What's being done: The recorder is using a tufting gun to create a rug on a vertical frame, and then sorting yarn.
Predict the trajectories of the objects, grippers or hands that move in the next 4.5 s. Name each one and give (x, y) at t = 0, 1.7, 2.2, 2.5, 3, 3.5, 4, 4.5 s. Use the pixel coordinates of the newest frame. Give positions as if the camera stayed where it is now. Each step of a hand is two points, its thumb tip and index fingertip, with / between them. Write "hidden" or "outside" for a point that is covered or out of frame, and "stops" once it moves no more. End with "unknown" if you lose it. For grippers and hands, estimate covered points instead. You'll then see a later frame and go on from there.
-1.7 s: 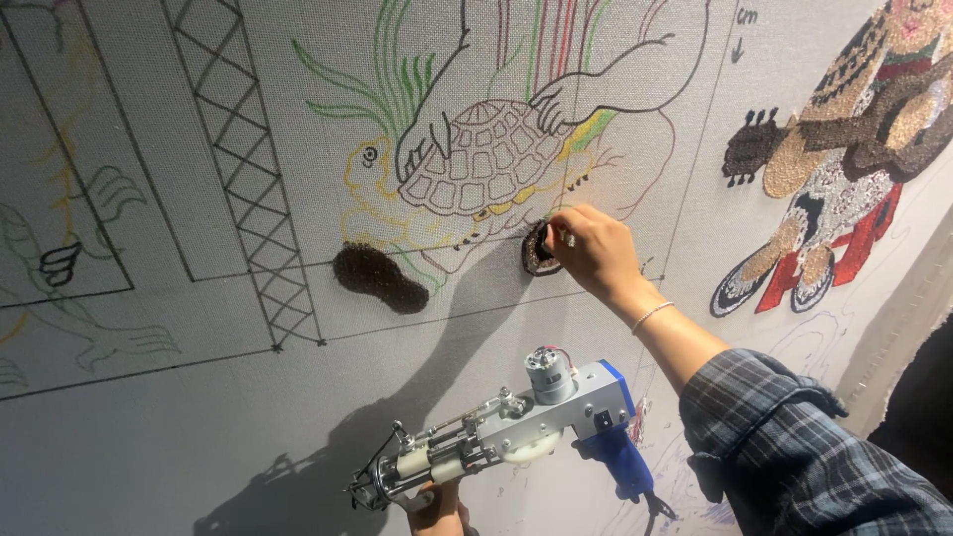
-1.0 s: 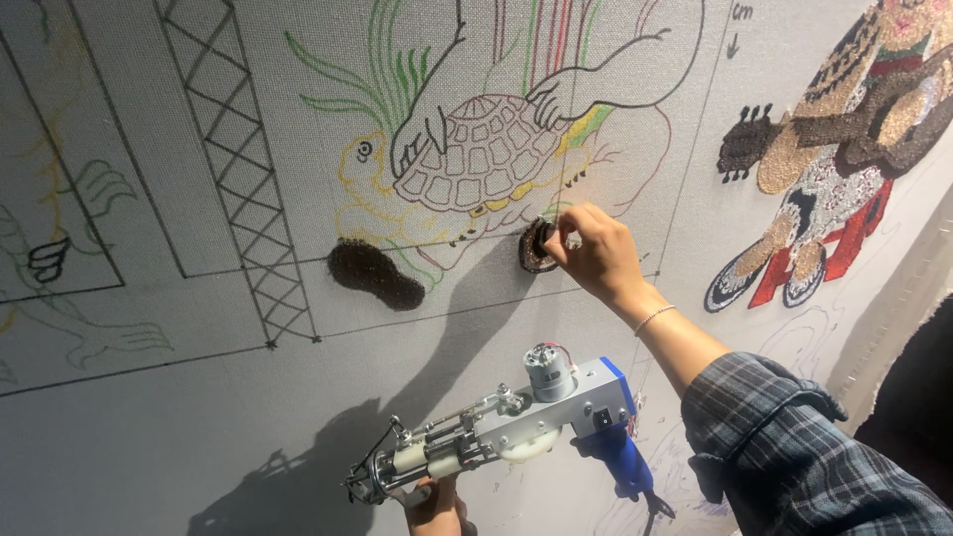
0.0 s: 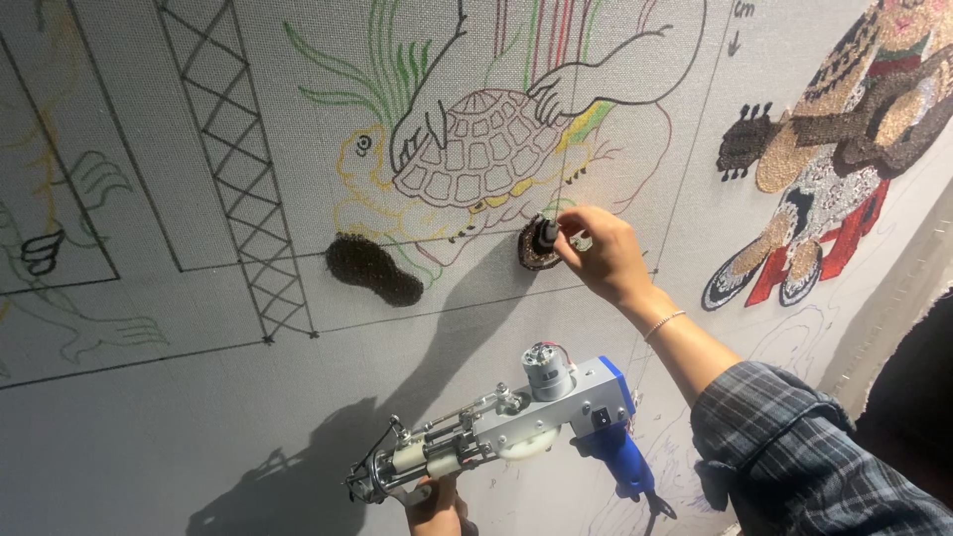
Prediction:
silver and blue tufting gun: (512, 424) hidden (505, 434) (508, 429) (512, 420) (600, 393) (691, 393) (711, 382)
right hand: (558, 236)/(563, 221) (576, 264)/(576, 257) (559, 264)/(545, 230) (565, 264)/(552, 245) (604, 380)/(589, 359) (674, 439)/(647, 441) (764, 462)/(724, 460) (786, 450)/(754, 455)

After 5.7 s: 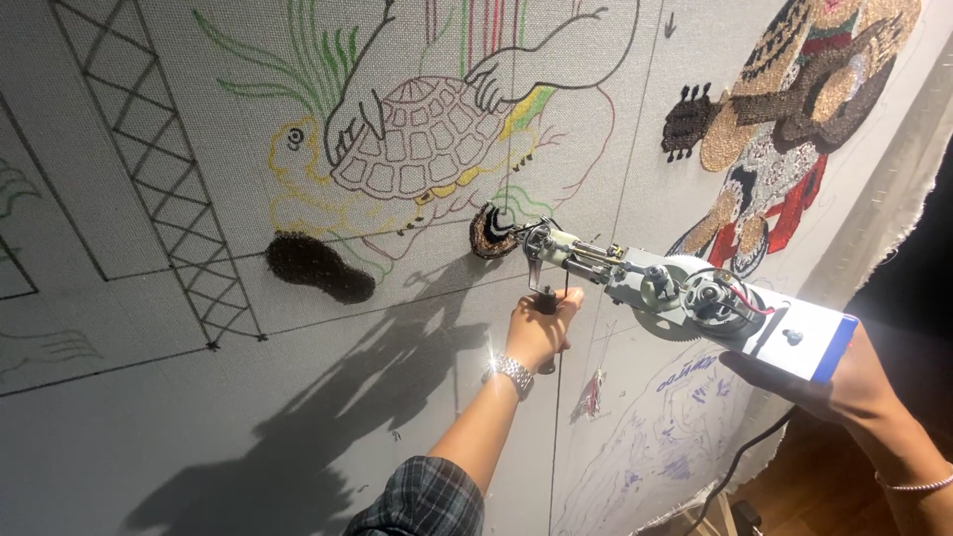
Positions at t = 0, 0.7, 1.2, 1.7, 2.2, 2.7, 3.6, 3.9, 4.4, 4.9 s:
silver and blue tufting gun: (670, 292) (670, 291) (669, 293) (667, 292) (672, 289) (669, 290) (651, 287) (632, 282) (598, 282) (594, 284)
left hand: (581, 293)/(581, 299) (581, 295)/(581, 298) (580, 299)/(581, 302) (577, 299)/(579, 302) (578, 296)/(581, 309) (577, 295)/(577, 311) (567, 293)/(566, 309) (551, 286)/(548, 302) (533, 282)/(522, 307) (525, 282)/(512, 305)
right hand: (736, 368)/(739, 321) (727, 358)/(734, 308) (728, 363)/(732, 308) (719, 361)/(730, 308) (723, 358)/(740, 330) (720, 362)/(740, 335) (700, 365)/(709, 316) (672, 360)/(685, 322) (631, 367)/(637, 335) (622, 371)/(630, 341)

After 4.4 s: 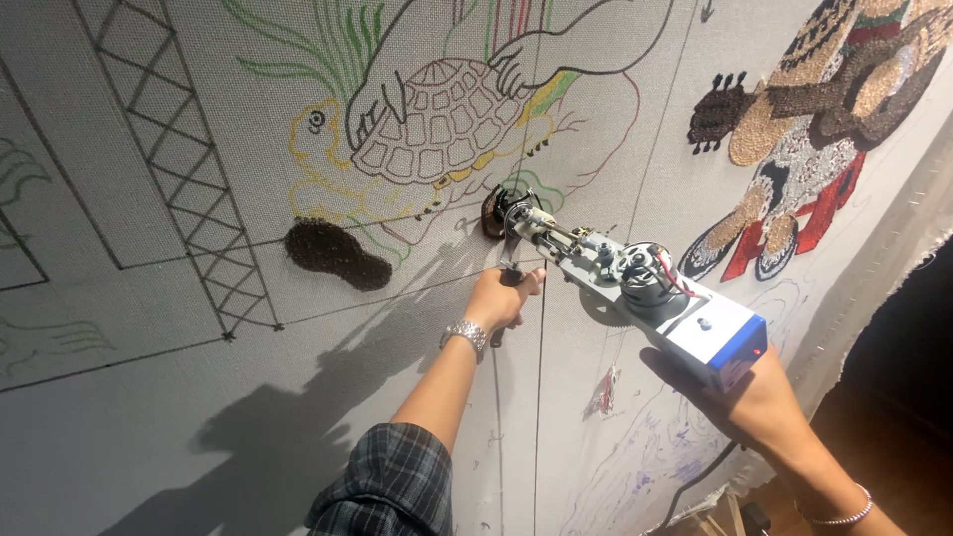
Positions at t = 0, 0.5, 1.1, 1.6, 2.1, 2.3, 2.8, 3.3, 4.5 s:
silver and blue tufting gun: (614, 272) (610, 274) (608, 272) (611, 272) (613, 272) (616, 278) (619, 279) (674, 296) (701, 326)
left hand: (547, 272)/(534, 297) (539, 271)/(525, 295) (537, 270)/(524, 293) (536, 266)/(523, 292) (536, 264)/(521, 291) (535, 264)/(521, 289) (535, 263)/(522, 289) (572, 297)/(576, 292) (467, 209)/(457, 220)
right hand: (648, 359)/(655, 326) (639, 362)/(647, 333) (637, 359)/(651, 340) (640, 361)/(653, 337) (640, 362)/(648, 346) (641, 362)/(647, 353) (641, 359)/(648, 380) (719, 370)/(695, 364) (740, 394)/(723, 371)

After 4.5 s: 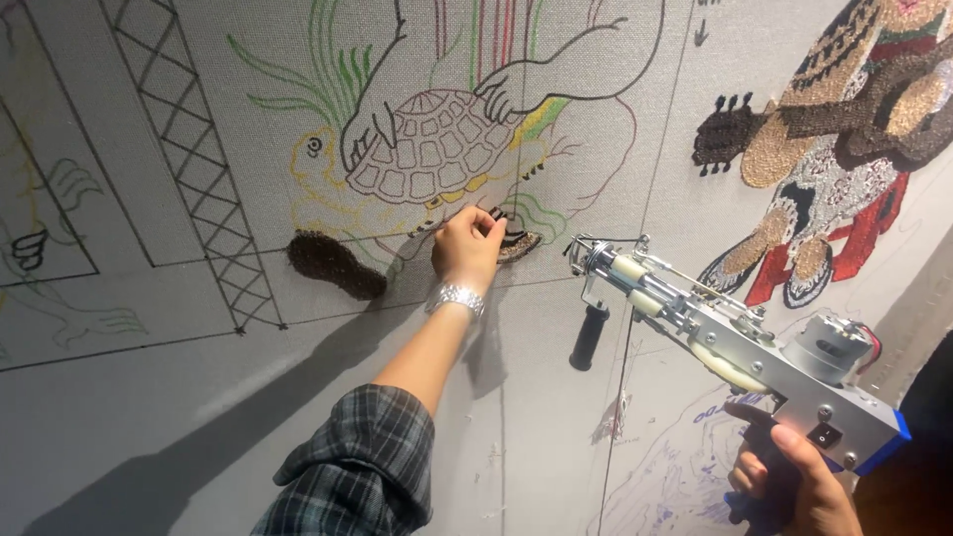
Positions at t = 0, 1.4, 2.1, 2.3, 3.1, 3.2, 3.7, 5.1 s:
silver and blue tufting gun: (737, 354) (722, 337) (712, 325) (710, 320) (700, 297) (691, 290) (653, 280) (668, 281)
left hand: (502, 223)/(492, 232) (606, 333)/(605, 337) (600, 334)/(602, 334) (600, 331)/(603, 328) (602, 316)/(599, 320) (599, 311)/(596, 317) (588, 295)/(574, 293) (582, 296)/(561, 287)
right hand: (778, 429)/(760, 405) (778, 412)/(746, 405) (770, 390)/(731, 387) (770, 387)/(745, 391) (751, 363)/(729, 357) (740, 357)/(726, 349) (718, 347)/(723, 295) (729, 351)/(736, 327)

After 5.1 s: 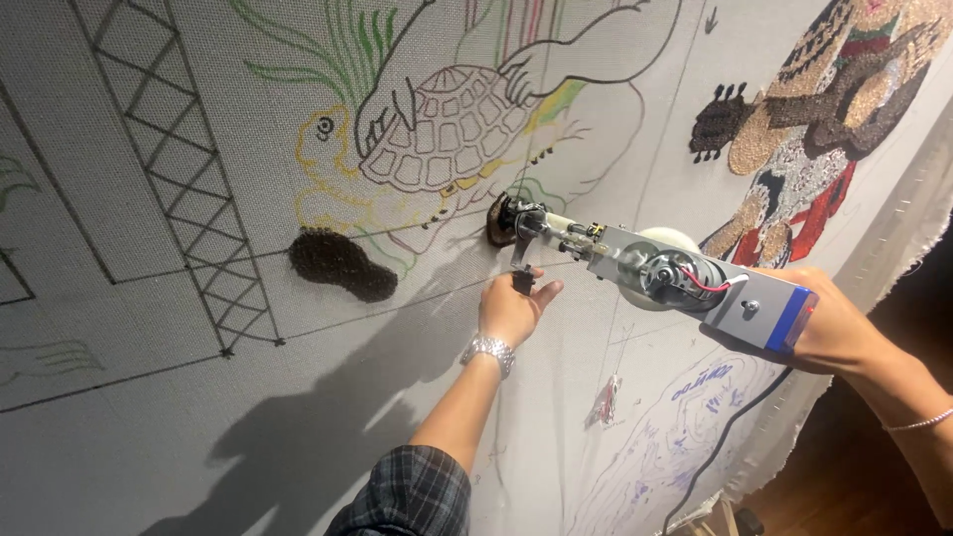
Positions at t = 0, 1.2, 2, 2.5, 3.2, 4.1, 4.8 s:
silver and blue tufting gun: (648, 268) (740, 323) (511, 346) (447, 373) (453, 381) (465, 407) (471, 408)
left hand: (563, 289)/(539, 280) (605, 307)/(613, 317) (441, 392)/(452, 397) (389, 435)/(390, 430) (395, 435)/(401, 432) (402, 447)/(420, 454) (410, 448)/(428, 453)
right hand: (715, 333)/(718, 309) (804, 385)/(784, 379) (630, 266)/(616, 258) (503, 225)/(505, 217) (494, 222)/(498, 213) (501, 230)/(508, 231) (515, 239)/(520, 232)

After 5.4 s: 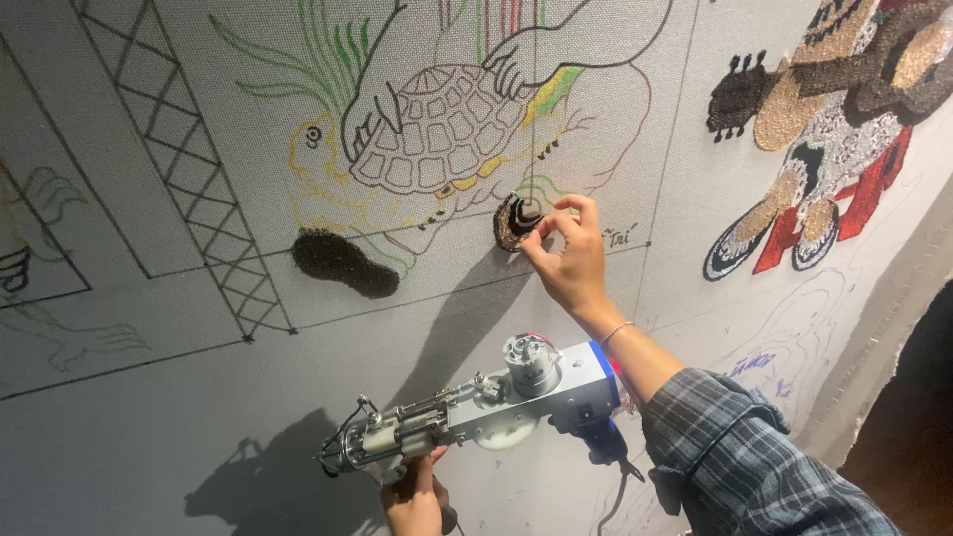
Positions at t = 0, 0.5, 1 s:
right hand: (532, 236)/(543, 236) (533, 256)/(532, 225) (520, 260)/(519, 220)

